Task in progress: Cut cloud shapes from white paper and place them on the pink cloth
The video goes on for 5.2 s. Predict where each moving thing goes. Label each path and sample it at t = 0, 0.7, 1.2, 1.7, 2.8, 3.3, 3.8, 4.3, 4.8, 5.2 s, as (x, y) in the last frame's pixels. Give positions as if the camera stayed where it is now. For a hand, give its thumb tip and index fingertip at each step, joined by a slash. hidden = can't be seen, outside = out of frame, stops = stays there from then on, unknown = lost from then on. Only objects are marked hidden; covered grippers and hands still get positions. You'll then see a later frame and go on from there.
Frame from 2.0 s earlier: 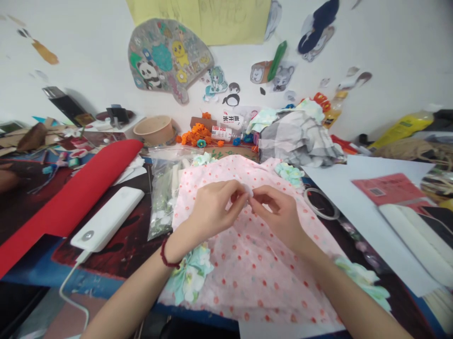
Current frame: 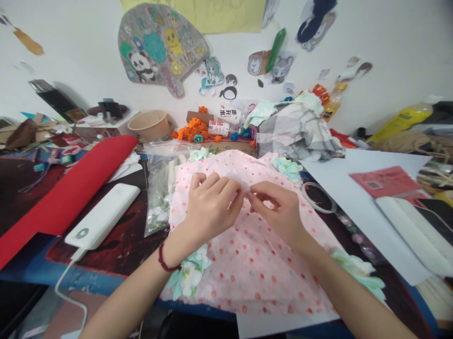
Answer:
white paper cloud cutout: (241, 185) (242, 189) (242, 189) (240, 185) (240, 186) (239, 185) (242, 187) (254, 171) (270, 256) (268, 286)
left hand: (241, 191)/(237, 195) (236, 194)/(236, 196) (234, 195)/(236, 200) (238, 196)/(237, 197) (235, 195)/(235, 199) (238, 195)/(236, 197) (233, 190)/(232, 195) (209, 176)/(210, 179) (260, 170)/(258, 171) (318, 171)/(312, 170)
right hand: (249, 195)/(249, 198) (249, 197)/(242, 199) (249, 197)/(243, 200) (249, 197)/(244, 200) (248, 198)/(246, 200) (248, 198)/(245, 201) (254, 191)/(253, 194) (269, 174)/(267, 179) (280, 233)/(264, 230) (288, 263)/(265, 250)

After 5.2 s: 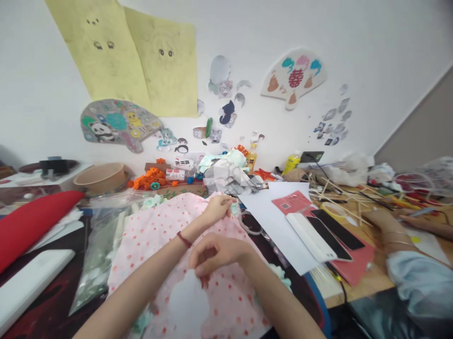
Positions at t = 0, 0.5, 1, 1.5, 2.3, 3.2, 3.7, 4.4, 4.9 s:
white paper cloud cutout: (188, 303) (192, 227) (197, 227) (200, 224) (202, 226) (212, 216) (211, 213) (193, 249) (195, 276)
left hand: (238, 205)/(238, 204) (192, 210)/(197, 225) unknown
right hand: (199, 276)/(194, 275) (202, 218)/(205, 227) (203, 217)/(206, 226) (205, 217)/(208, 223) (206, 217)/(208, 222) (215, 207)/(215, 212) (216, 207)/(215, 212) (198, 237)/(195, 243) (198, 257)/(193, 262)

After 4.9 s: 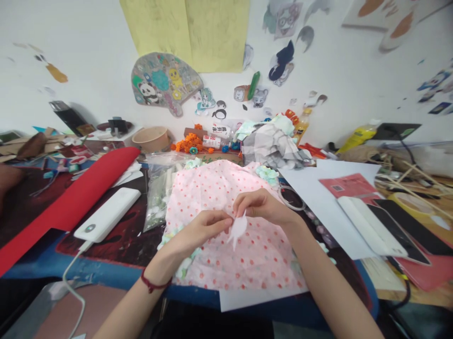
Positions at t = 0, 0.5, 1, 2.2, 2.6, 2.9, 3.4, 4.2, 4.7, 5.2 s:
white paper cloud cutout: (239, 229) (228, 247) (227, 247) (227, 248) (227, 240) (224, 259) (238, 246) (229, 246) stops
left hand: (233, 221)/(231, 232) (223, 237)/(217, 246) (220, 244)/(214, 252) (216, 247)/(213, 257) (214, 242)/(211, 252) (218, 264)/(218, 277) (227, 278)/(233, 270) (215, 244)/(215, 253) stops
right hand: (243, 213)/(237, 217) (245, 230)/(244, 236) (240, 247)/(246, 255) (237, 248)/(243, 254) (246, 236)/(248, 240) (230, 272)/(228, 258) (242, 266)/(238, 257) (241, 243)/(242, 251) stops

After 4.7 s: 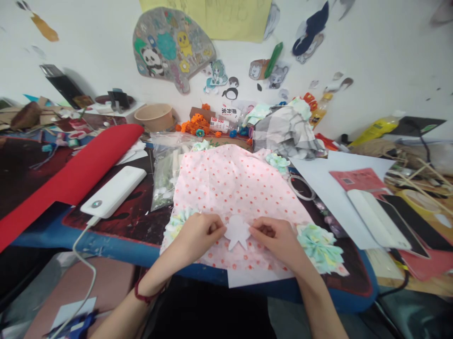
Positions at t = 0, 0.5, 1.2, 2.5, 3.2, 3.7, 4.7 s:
white paper cloud cutout: (237, 231) (236, 231) (237, 231) (238, 232) (238, 231) (242, 243) (242, 241)
left hand: (224, 228)/(222, 236) (223, 228)/(221, 235) (223, 227)/(221, 235) (223, 229)/(220, 236) (220, 228)/(217, 235) (244, 255)/(243, 230) (248, 254)/(243, 228)
right hand: (251, 229)/(253, 237) (250, 230)/(253, 236) (251, 231)/(252, 236) (250, 230)/(252, 236) (254, 228)/(256, 234) (253, 248)/(240, 231) (261, 260)/(251, 241)

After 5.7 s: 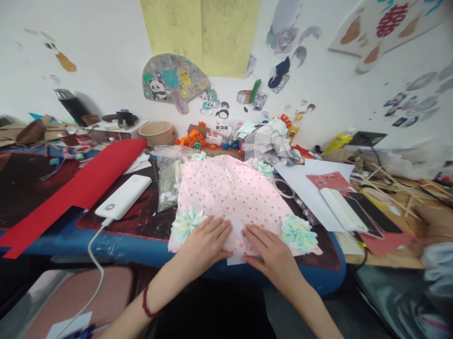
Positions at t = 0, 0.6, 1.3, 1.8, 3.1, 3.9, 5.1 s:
white paper cloud cutout: (236, 239) (236, 221) (236, 199) (234, 222) (232, 228) stops
pink polka-dot cloth with fabric flowers: (231, 202) (229, 186) (229, 183) (233, 196) (230, 207) stops
left hand: (232, 252)/(235, 228) (225, 213)/(237, 211) (236, 200)/(235, 196) (229, 215)/(237, 213) (207, 262)/(220, 249) (220, 255)/(223, 251) (216, 243)/(216, 245)
right hand: (245, 252)/(243, 232) (251, 201)/(249, 203) (250, 191)/(244, 189) (236, 262)/(229, 249) (241, 249)/(242, 237) (250, 250)/(245, 261) (231, 263)/(235, 245)

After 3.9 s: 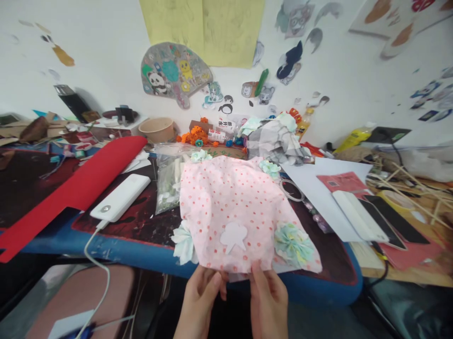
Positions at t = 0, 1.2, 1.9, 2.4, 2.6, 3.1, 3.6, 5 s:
white paper cloud cutout: (234, 236) (230, 237) (230, 238) (227, 237) (227, 237) (227, 237) (227, 237) (229, 221)
left hand: (219, 269)/(222, 262) (214, 255)/(215, 254) (212, 259)/(216, 260) (217, 262)/(223, 252) (228, 263)/(225, 239) (211, 250)/(215, 230) (207, 251)/(214, 231) (226, 228)/(228, 221)
right hand: (253, 262)/(247, 274) (231, 275)/(236, 254) unknown

